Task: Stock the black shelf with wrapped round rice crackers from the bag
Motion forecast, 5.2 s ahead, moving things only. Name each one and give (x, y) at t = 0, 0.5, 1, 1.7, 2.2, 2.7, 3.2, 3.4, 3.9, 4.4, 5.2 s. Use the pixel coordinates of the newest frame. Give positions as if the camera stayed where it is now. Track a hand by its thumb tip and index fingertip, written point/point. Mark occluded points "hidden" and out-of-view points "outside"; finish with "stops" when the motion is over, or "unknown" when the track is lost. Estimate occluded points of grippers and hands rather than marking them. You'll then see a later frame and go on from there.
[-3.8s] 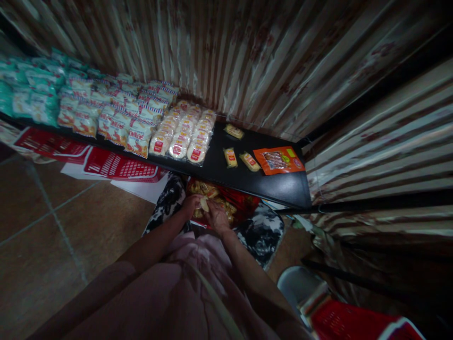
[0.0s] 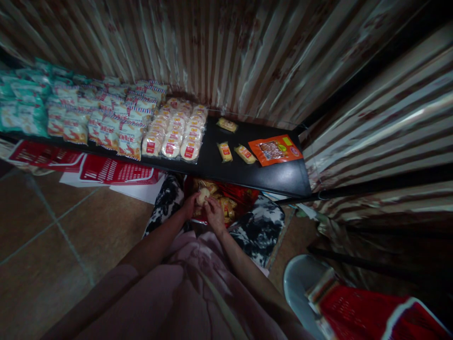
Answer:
wrapped round rice cracker with red label: (203, 196) (202, 197) (203, 200) (204, 201) (205, 202) (205, 201) (206, 201) (207, 200) (209, 200) stops
right hand: (207, 203)/(204, 199) (211, 204)/(209, 199) (212, 203)/(211, 198) (214, 200)/(211, 198) (215, 203)/(211, 201) (214, 208)/(211, 202) (212, 208)/(211, 202) (212, 208)/(211, 202) (212, 206)/(211, 202) (212, 205)/(211, 202) (217, 206)/(217, 201)

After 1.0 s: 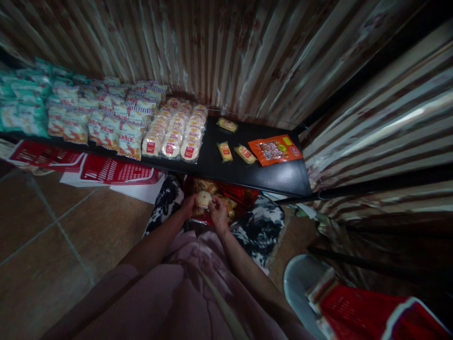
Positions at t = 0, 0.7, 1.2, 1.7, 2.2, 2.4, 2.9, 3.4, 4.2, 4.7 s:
wrapped round rice cracker with red label: (203, 199) (204, 201) (205, 202) (205, 201) (206, 201) (207, 200) (209, 199) (213, 200) (210, 202) (209, 202)

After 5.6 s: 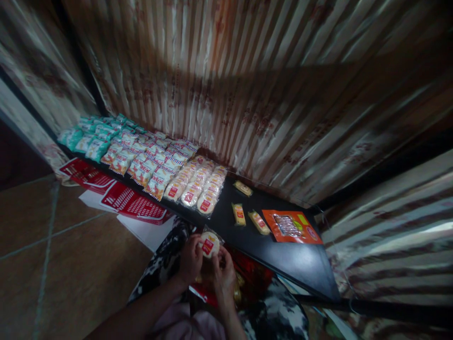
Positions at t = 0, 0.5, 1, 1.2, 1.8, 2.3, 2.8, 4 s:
wrapped round rice cracker with red label: (209, 245) (203, 231) (200, 220) (197, 216) (189, 208) (189, 204) (189, 201) (190, 199)
left hand: (198, 248)/(203, 244) (193, 236)/(198, 231) (194, 223)/(195, 221) (192, 219)/(191, 216) (188, 212)/(186, 208) (188, 208)/(186, 203) (191, 210)/(186, 201) (192, 206)/(187, 195)
right hand: (215, 253)/(217, 249) (211, 239)/(213, 231) (207, 228)/(210, 219) (204, 224)/(206, 216) (199, 217)/(197, 209) (198, 214)/(196, 207) (200, 215)/(196, 208) (206, 212)/(208, 201)

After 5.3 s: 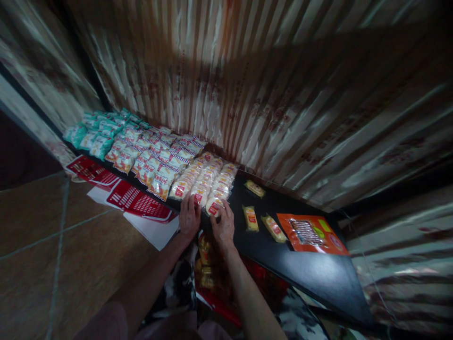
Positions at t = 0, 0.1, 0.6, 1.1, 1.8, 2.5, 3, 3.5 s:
left hand: (199, 206)/(195, 195) (199, 206)/(195, 195) (199, 207)/(194, 195) (200, 208)/(196, 198) (197, 215)/(193, 203) (194, 217)/(199, 209) (207, 274)/(213, 270) (206, 284)/(209, 283)
right hand: (215, 216)/(215, 207) (215, 216)/(215, 207) (216, 216)/(215, 207) (215, 216)/(214, 205) (220, 227)/(221, 216) (221, 234)/(219, 223) (226, 277)/(220, 268) (239, 280)/(235, 271)

